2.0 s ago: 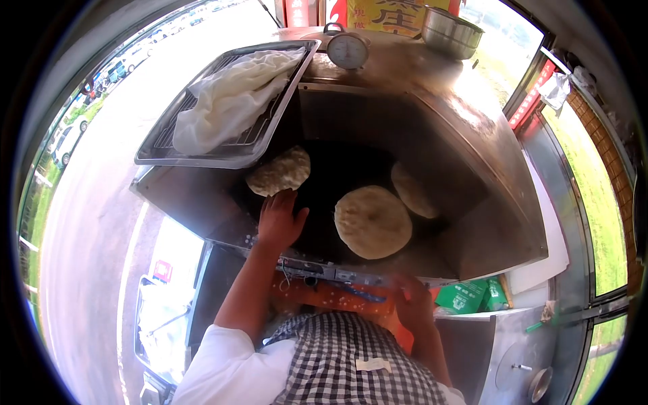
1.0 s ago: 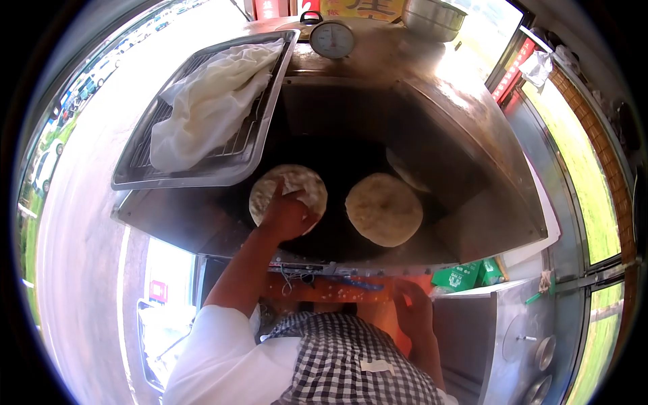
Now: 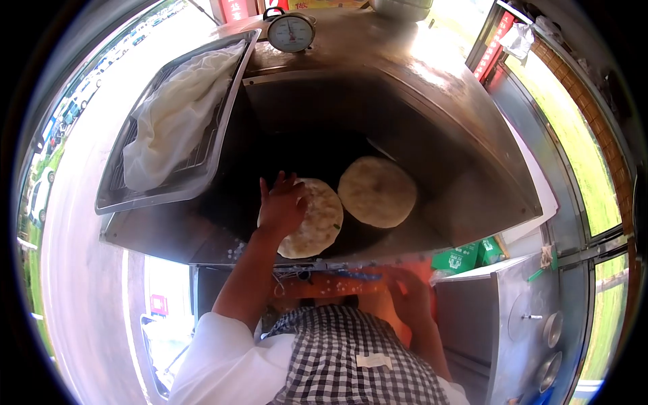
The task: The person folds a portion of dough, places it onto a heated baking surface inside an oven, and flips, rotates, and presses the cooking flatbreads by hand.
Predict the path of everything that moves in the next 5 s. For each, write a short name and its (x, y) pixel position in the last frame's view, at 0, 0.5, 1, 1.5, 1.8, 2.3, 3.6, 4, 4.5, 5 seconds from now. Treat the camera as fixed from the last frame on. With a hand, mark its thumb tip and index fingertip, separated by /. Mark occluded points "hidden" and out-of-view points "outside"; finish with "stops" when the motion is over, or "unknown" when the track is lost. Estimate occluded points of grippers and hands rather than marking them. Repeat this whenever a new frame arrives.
round flatbread: (303, 218) (304, 217) (386, 202) stops
left hand: (303, 201)/(301, 186) (288, 240)/(280, 215) (292, 238)/(282, 213) (325, 270)/(322, 245) (326, 273)/(327, 244) (337, 271)/(336, 241) (364, 267)/(363, 235) (361, 257)/(361, 226) (337, 266)/(333, 243) (302, 266)/(293, 244)
right hand: (389, 281)/(390, 270) (382, 277)/(384, 266) (383, 279)/(385, 268) (383, 276)/(385, 266) (384, 274)/(387, 264) (385, 275)/(388, 265) (404, 271)/(405, 263) (408, 270)/(410, 260) (402, 271)/(403, 260) (387, 268)/(388, 258)

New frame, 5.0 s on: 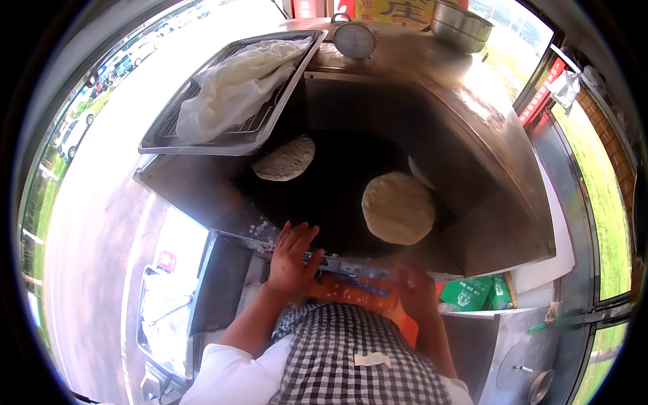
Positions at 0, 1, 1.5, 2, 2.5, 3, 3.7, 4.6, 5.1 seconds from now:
left hand: (318, 252)/(316, 228) (301, 258)/(301, 236) (320, 262)/(322, 240) (345, 264)/(348, 241) (344, 265)/(345, 242) (331, 264)/(330, 241) (329, 267)/(327, 243) (326, 268)/(322, 244) (306, 269)/(300, 246)
right hand: (397, 275)/(401, 266) (387, 284)/(392, 274) (406, 291)/(412, 281) (425, 293)/(430, 283) (423, 286)/(427, 275) (413, 276)/(416, 266) (410, 274)/(413, 263) (408, 272)/(410, 260) (393, 254)/(395, 242)

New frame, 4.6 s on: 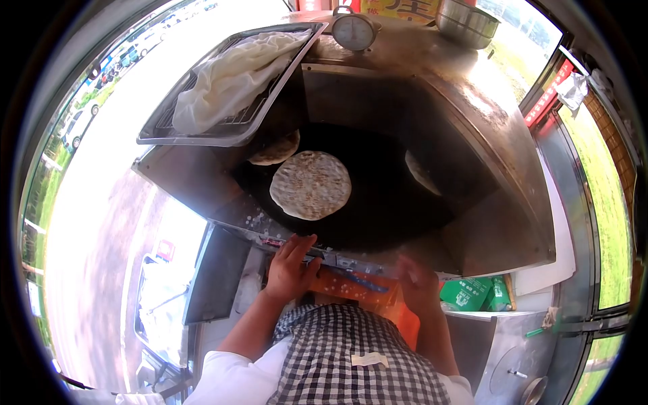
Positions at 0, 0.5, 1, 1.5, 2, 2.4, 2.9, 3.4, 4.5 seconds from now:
pale speckled flatbread: (311, 185) (311, 185) (311, 185) (311, 185) (311, 185) (311, 185) (311, 185) (311, 185) (373, 198)
left hand: (316, 261)/(312, 237) (296, 262)/(291, 238) (262, 245)/(255, 223) (265, 240)/(260, 218) (272, 240)/(267, 219) (283, 239)/(280, 217) (296, 222)/(293, 203) (311, 193)/(311, 176) (349, 172)/(343, 171)
right hand: (399, 269)/(402, 257) (384, 250)/(388, 238) (350, 221)/(353, 208) (355, 222)/(359, 211) (363, 228)/(366, 216) (377, 237)/(381, 226) (394, 250)/(399, 239) (402, 258)/(407, 248) (418, 277)/(424, 268)

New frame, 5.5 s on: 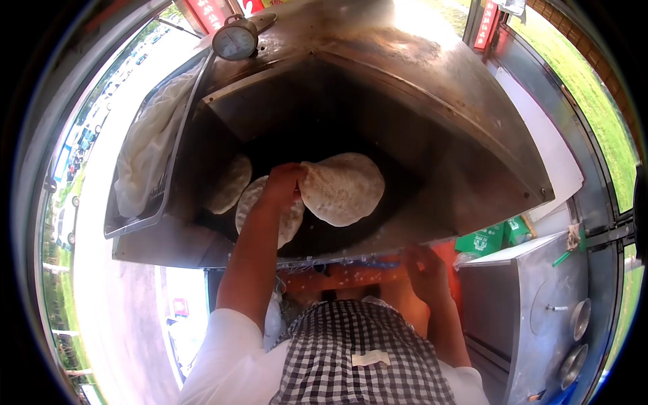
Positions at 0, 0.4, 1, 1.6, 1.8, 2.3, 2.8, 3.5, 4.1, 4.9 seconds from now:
pale speckled flatbread: (342, 188) (349, 183) (360, 175) (357, 156) stops
browned flatbread: (268, 212) (268, 212) (268, 212) (296, 214) (300, 213) (307, 212) (311, 212) (320, 207) stops
left hand: (304, 168)/(308, 168) (320, 167)/(322, 165) (326, 163)/(326, 157) (306, 185)/(305, 175) (293, 210)/(292, 198) (306, 239)/(297, 216) (309, 240)/(301, 218) (276, 248)/(265, 232) (248, 245)/(246, 234) (226, 250)/(222, 239)
right hand: (408, 258)/(410, 247) (410, 261)/(411, 250) (417, 260)/(419, 251) (415, 255)/(418, 245) (410, 254)/(413, 243) (386, 256)/(388, 243) (391, 261)/(393, 250) (390, 266)/(391, 254) (346, 272)/(349, 258) (323, 288)/(323, 276)

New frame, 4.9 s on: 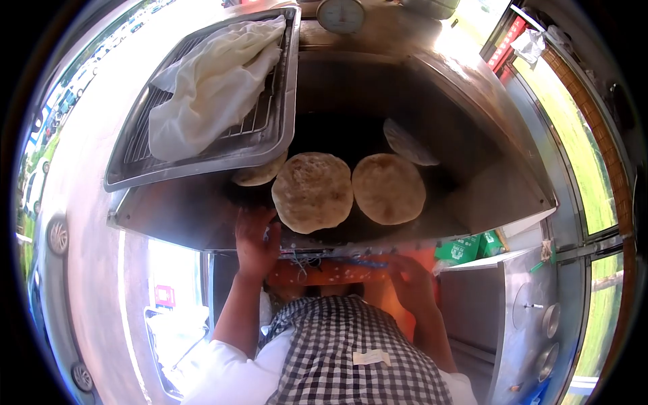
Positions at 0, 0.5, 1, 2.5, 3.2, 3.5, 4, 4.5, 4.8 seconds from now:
left hand: (274, 226)/(273, 213) (291, 237)/(291, 225) (340, 266)/(342, 254) (335, 314)/(337, 305) (391, 352)/(395, 346) (404, 377)/(410, 369) (405, 390)/(410, 380) (417, 384)/(422, 373) (426, 375)/(430, 366)
right hand: (390, 268)/(389, 257) (402, 284)/(404, 275) (441, 293)/(443, 283) (427, 350)/(429, 342) (451, 383)/(455, 376) (456, 389)/(459, 381) (461, 392)/(464, 384) (466, 391)/(468, 385) (467, 386)/(468, 380)

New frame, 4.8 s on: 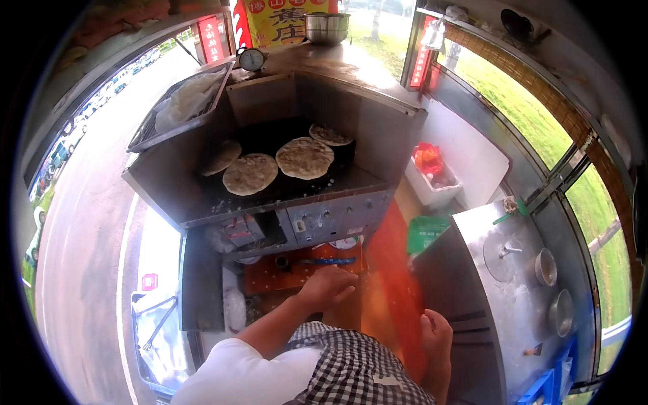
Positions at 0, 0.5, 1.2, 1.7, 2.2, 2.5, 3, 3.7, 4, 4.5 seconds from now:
round flatbread: (222, 157) (222, 157) (222, 157) (222, 157) (222, 157) (222, 157) (226, 154) (229, 154) (230, 155) (238, 156)
left hand: (351, 289)/(354, 280) (339, 269)/(341, 260) (338, 275)/(341, 265) (337, 283)/(338, 272) (327, 280)/(329, 267) (286, 228)/(282, 215) (249, 161)/(240, 154) (251, 179)/(256, 168) (250, 186)/(256, 177) (249, 184)/(255, 174)
right hand: (425, 317)/(426, 313) (414, 296)/(416, 292) (412, 299)/(415, 295) (411, 303)/(413, 298) (410, 307)/(412, 302) (407, 296)/(410, 292) (367, 252)/(371, 249) (346, 240)/(352, 238) (345, 233)/(348, 230) (352, 239)/(356, 237)

